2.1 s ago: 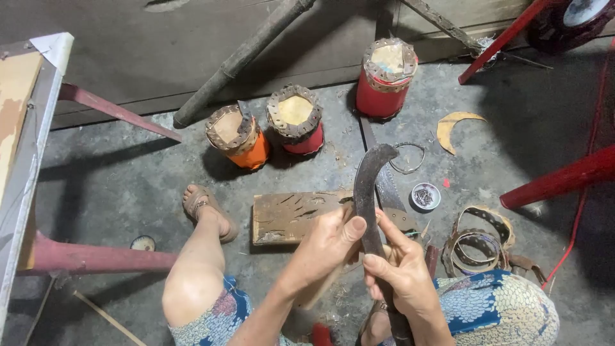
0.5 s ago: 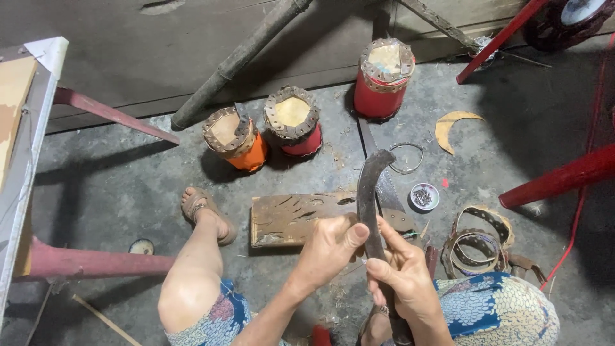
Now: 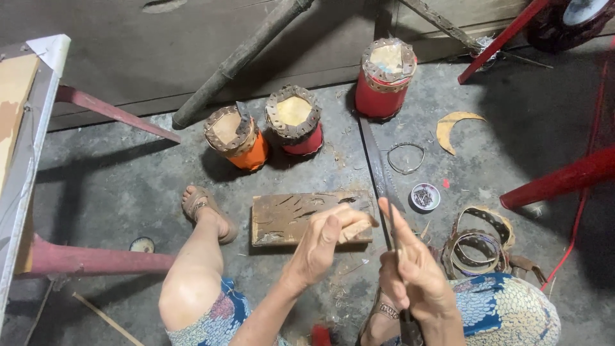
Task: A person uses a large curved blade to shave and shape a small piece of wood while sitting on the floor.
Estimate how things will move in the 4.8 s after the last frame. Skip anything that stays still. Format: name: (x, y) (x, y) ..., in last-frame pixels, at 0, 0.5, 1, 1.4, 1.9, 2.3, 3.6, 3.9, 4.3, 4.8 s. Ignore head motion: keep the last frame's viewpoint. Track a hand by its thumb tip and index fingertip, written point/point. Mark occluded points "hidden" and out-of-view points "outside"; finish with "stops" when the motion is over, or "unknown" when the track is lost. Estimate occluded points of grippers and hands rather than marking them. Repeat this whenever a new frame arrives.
large curved blade knife: (392, 235) (353, 255) (351, 258) (358, 252) (352, 256) (385, 240) (385, 235) (364, 252) (355, 251) (397, 239)
small flat piece of wood: (354, 227) (333, 227) (322, 229) (323, 230) (333, 238) (335, 237) (330, 243) (347, 236) (338, 237) (350, 249)
left hand: (332, 217)/(370, 229) (358, 235)/(361, 218) (335, 250)/(367, 228) (348, 230)/(354, 245) (342, 224)/(351, 187) (365, 227)/(360, 240) (358, 242)/(360, 253) (344, 220)/(357, 234) (355, 230)/(371, 229) (375, 242)/(366, 249)
right hand: (397, 260)/(378, 200) (355, 293)/(366, 207) (355, 292)/(358, 210) (357, 273)/(361, 222) (352, 286)/(364, 208) (381, 256)/(368, 219) (377, 251)/(371, 224) (364, 292)/(369, 211) (351, 281)/(357, 218) (394, 256)/(375, 216)

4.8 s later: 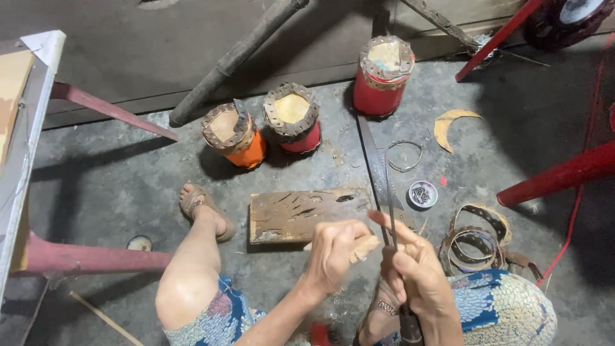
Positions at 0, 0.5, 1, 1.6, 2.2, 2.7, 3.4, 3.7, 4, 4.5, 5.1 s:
large curved blade knife: (395, 238) (350, 256) (391, 232) (396, 234) (400, 235) (397, 235) (342, 250) (341, 250) (341, 250) (336, 250) (339, 246)
small flat piece of wood: (348, 248) (319, 224) (327, 238) (354, 227) (347, 242) (346, 223) (318, 227) (318, 225) (316, 224) (312, 228) (323, 229)
left hand: (373, 241)/(364, 248) (353, 220)/(353, 229) (354, 244)/(362, 244) (358, 224)/(355, 221) (350, 217)/(355, 199) (330, 199)/(370, 217) (344, 208)/(343, 229) (344, 206)/(342, 227) (345, 208)/(343, 223) (352, 217)/(348, 218) (352, 212)/(346, 221)
right hand: (392, 255)/(373, 215) (353, 294)/(362, 212) (384, 243)/(382, 206) (395, 249)/(375, 206) (401, 248)/(379, 207) (397, 250)/(376, 204) (337, 272)/(363, 202) (337, 273)/(361, 203) (336, 273)/(360, 203) (331, 273)/(352, 207) (337, 265)/(360, 207)

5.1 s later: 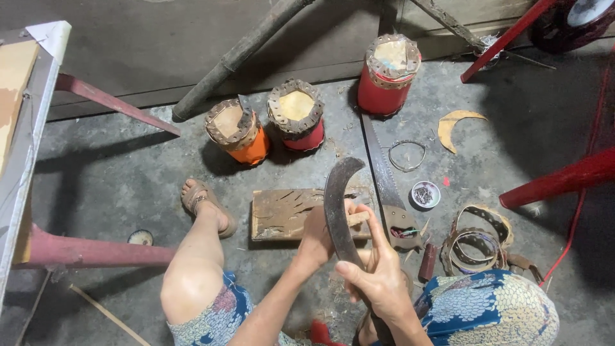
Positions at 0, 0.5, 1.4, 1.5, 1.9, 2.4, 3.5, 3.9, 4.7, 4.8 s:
large curved blade knife: (343, 244) (338, 250) (340, 250) (344, 247) (337, 252) (341, 250) (391, 226) (359, 251) (345, 254) (345, 254)
small flat piece of wood: (327, 227) (317, 217) (312, 218) (321, 217) (314, 217) (314, 221) (314, 232) (340, 226) (347, 223) (347, 223)
left hand: (356, 211)/(349, 220) (358, 212)/(355, 212) (361, 217)/(351, 207) (358, 216)/(350, 208) (355, 210)/(349, 209) (356, 215)/(351, 210) (353, 245)/(359, 229) (333, 203)/(358, 224) (357, 215)/(347, 235) (357, 215)/(345, 236)
right hand: (340, 264)/(364, 206) (336, 275)/(360, 203) (336, 274)/(358, 203) (339, 270)/(363, 202) (332, 277)/(359, 200) (334, 273)/(356, 203) (377, 244)/(382, 213) (355, 277)/(362, 201) (343, 282)/(362, 202) (342, 282)/(362, 201)

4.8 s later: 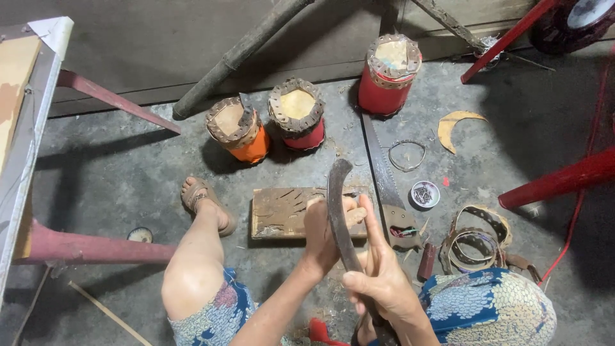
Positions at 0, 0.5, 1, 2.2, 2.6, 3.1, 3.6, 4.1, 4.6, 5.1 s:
large curved blade knife: (347, 250) (382, 223) (362, 246) (357, 246) (345, 250) (343, 251) (390, 226) (359, 251) (346, 255) (392, 220)
small flat piece of wood: (350, 219) (326, 227) (329, 218) (340, 226) (350, 223) (350, 225) (337, 240) (329, 221) (303, 208) (310, 224)
left hand: (360, 211)/(347, 232) (354, 241)/(363, 235) (338, 205)/(353, 224) (342, 206)/(361, 226) (360, 213)/(358, 234) (358, 215)/(366, 226) (358, 234)/(371, 244) (340, 209)/(352, 225) (347, 213)/(355, 210) (350, 240)/(363, 235)
right hand: (344, 278)/(365, 198) (376, 239)/(380, 209) (361, 276)/(365, 197) (355, 274)/(364, 197) (344, 278)/(362, 199) (341, 280)/(356, 202) (381, 235)/(377, 206) (358, 282)/(360, 201) (347, 285)/(356, 205) (386, 228)/(390, 200)

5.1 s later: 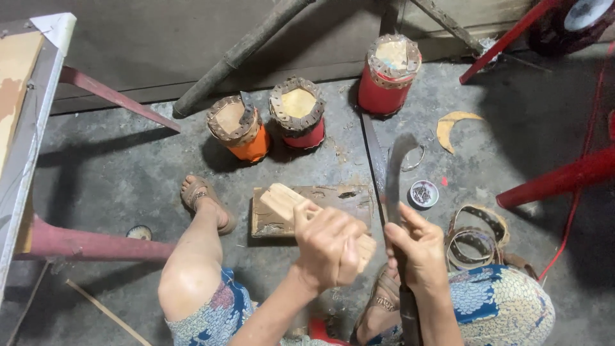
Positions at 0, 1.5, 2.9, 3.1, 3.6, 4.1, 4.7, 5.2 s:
large curved blade knife: (395, 221) (400, 235) (385, 235) (370, 238) (366, 239) (375, 231) (366, 245) (363, 246)
small flat piece of wood: (315, 223) (343, 220) (354, 245) (353, 234) (349, 234) (341, 243) (351, 232) (349, 238)
left hand: (355, 239)/(367, 235) (339, 193)/(357, 199) (362, 222)/(376, 209) (366, 212)/(380, 210) (364, 218)/(377, 215) (365, 224)/(367, 231) (362, 214)/(374, 217) (347, 215)/(376, 221)
right hand: (390, 229)/(394, 201) (398, 241)/(385, 200) (384, 254)/(377, 197) (365, 257)/(378, 193) (362, 260)/(377, 193) (368, 247)/(373, 211) (366, 263)/(371, 200) (361, 267)/(373, 198)

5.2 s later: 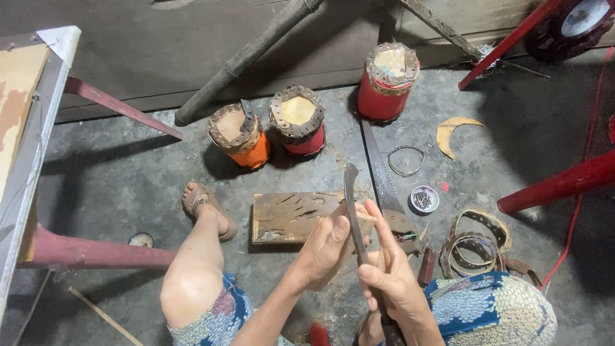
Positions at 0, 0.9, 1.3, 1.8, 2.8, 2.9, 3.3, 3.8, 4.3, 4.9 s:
large curved blade knife: (360, 250) (403, 235) (388, 236) (359, 249) (369, 250) (356, 251) (355, 248) (355, 249) (382, 236) (385, 237)
small flat piece of wood: (346, 242) (340, 254) (340, 256) (342, 248) (329, 265) (327, 261) (315, 264) (316, 263) (326, 257) (334, 237)
left hand: (342, 219)/(373, 225) (355, 224)/(364, 214) (358, 218)/(360, 229) (337, 209)/(369, 213) (351, 221)/(368, 216) (356, 205)/(367, 228) (354, 226)/(369, 222) (358, 235)/(360, 231) (348, 219)/(363, 225) (353, 239)/(361, 241)
right hand: (358, 270)/(369, 201) (402, 242)/(386, 201) (390, 251)/(369, 205) (359, 266)/(369, 202) (367, 269)/(371, 204) (349, 270)/(369, 204) (348, 268)/(364, 207) (350, 269)/(359, 210) (375, 246)/(394, 192) (380, 245)/(388, 197)

